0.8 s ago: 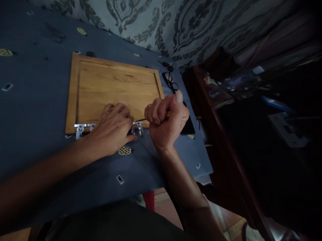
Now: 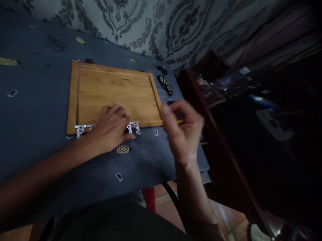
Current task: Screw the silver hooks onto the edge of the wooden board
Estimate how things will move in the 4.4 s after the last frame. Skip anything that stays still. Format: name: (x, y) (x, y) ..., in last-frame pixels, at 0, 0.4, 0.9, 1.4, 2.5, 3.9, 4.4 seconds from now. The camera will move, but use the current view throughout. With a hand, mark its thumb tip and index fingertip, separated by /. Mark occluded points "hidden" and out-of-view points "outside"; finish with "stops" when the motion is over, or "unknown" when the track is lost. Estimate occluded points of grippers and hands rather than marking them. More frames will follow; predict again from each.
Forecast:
yellow-handled screwdriver: (176, 123) (158, 129) (145, 133) (145, 132) (163, 144) (147, 137) (145, 138)
left hand: (134, 136)/(127, 127) (131, 134)/(126, 126) (131, 134)/(126, 126) (133, 135)/(130, 125) (116, 115)/(116, 116) (128, 136)/(123, 124) (128, 135)/(123, 126)
right hand: (162, 108)/(165, 123) (137, 131)/(138, 134) (137, 130)/(140, 135) (138, 130)/(140, 135) (151, 135)/(153, 144) (138, 133)/(138, 136) (137, 133)/(137, 136)

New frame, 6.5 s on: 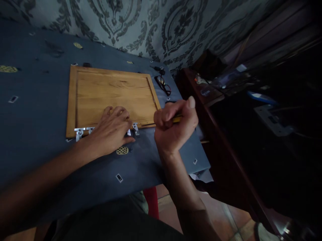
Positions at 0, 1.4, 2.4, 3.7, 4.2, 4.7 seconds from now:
yellow-handled screwdriver: (171, 120) (145, 115) (141, 118) (150, 115) (152, 124) (146, 135)
right hand: (205, 88)/(170, 120) (146, 89)/(141, 114) (162, 79)/(151, 112) (170, 81)/(154, 114) (136, 115)/(143, 124) (135, 131)/(136, 136)

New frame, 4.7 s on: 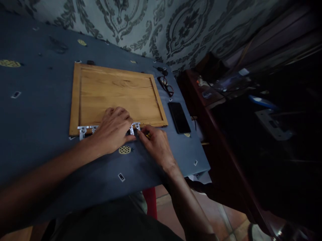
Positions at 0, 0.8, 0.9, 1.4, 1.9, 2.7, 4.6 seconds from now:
yellow-handled screwdriver: (148, 135) (149, 134) (149, 134) (149, 135) (149, 134) (144, 143) (181, 158)
left hand: (133, 137)/(128, 128) (133, 137)/(128, 128) (133, 137)/(129, 128) (134, 137)/(129, 127) (134, 137)/(131, 127) (127, 137)/(124, 128) (38, 208)/(42, 169)
right hand: (138, 131)/(139, 136) (140, 131)/(141, 136) (139, 131)/(140, 136) (139, 132)/(140, 136) (139, 131)/(139, 136) (133, 137)/(134, 138) (171, 145)/(161, 150)

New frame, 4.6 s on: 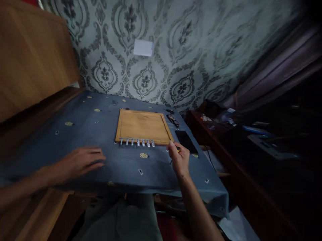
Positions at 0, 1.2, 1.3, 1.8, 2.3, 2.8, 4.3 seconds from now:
yellow-handled screwdriver: (177, 152) (160, 157) (166, 160) (183, 152) (178, 141) (172, 139) (177, 138)
left hand: (109, 158)/(109, 146) (116, 126)/(117, 127) (114, 125)/(114, 126) (113, 125)/(112, 126) (158, 162)/(157, 166) (156, 182)/(156, 181) (156, 183)/(154, 182)
right hand: (169, 140)/(166, 151) (149, 149)/(153, 161) (154, 152)/(159, 164) (176, 144)/(174, 157) (180, 131)/(174, 136) (176, 132)/(169, 136) (184, 133)/(179, 131)

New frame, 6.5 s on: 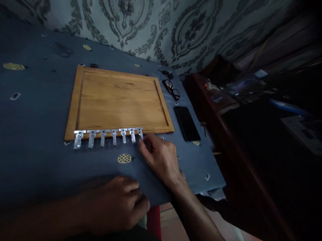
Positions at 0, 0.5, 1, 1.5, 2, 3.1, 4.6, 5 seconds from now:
yellow-handled screwdriver: (171, 154) (171, 154) (171, 153) (174, 145) hidden hidden (100, 170) (100, 166)
left hand: (139, 202)/(138, 207) (139, 199)/(137, 206) (137, 205)/(138, 207) (138, 201)/(138, 208) (136, 199)/(136, 206) (47, 84)/(39, 72) (54, 74)/(49, 64) (54, 54)/(47, 42)
right hand: (141, 140)/(142, 144) (143, 140)/(143, 146) (142, 139)/(143, 145) (163, 131)/(161, 143) (174, 129)/(167, 136) (181, 148)/(173, 144) (57, 176)/(54, 169) (54, 174)/(53, 168)

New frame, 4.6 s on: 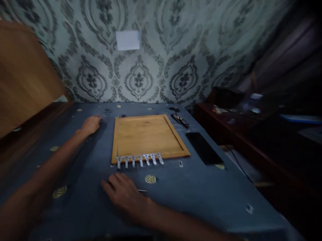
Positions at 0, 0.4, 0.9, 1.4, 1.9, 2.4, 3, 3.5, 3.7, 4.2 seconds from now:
yellow-handled screwdriver: (132, 189) (131, 187) (125, 188) (121, 187) (135, 143) (140, 139) (146, 140) (153, 141) stops
silver hook: hidden hidden (104, 113) (103, 113) (112, 124) (131, 136) (164, 148) (170, 159) (167, 159) (166, 157)
left hand: (104, 124)/(102, 120) (105, 115)/(102, 110) (107, 117)/(104, 113) (106, 114)/(105, 112) (112, 128)/(110, 125) (128, 138)/(127, 132) (162, 145)/(163, 143) (139, 133)/(140, 133) (147, 140)/(149, 141) (155, 146)/(155, 150)
right hand: (106, 190)/(104, 184) (103, 189)/(103, 184) (105, 189)/(105, 184) (105, 187)/(105, 185) (129, 145)/(126, 142) (140, 138)/(135, 136) (168, 157)/(165, 157) (171, 162)/(172, 165) (168, 161)/(169, 166) (165, 160)/(167, 165)

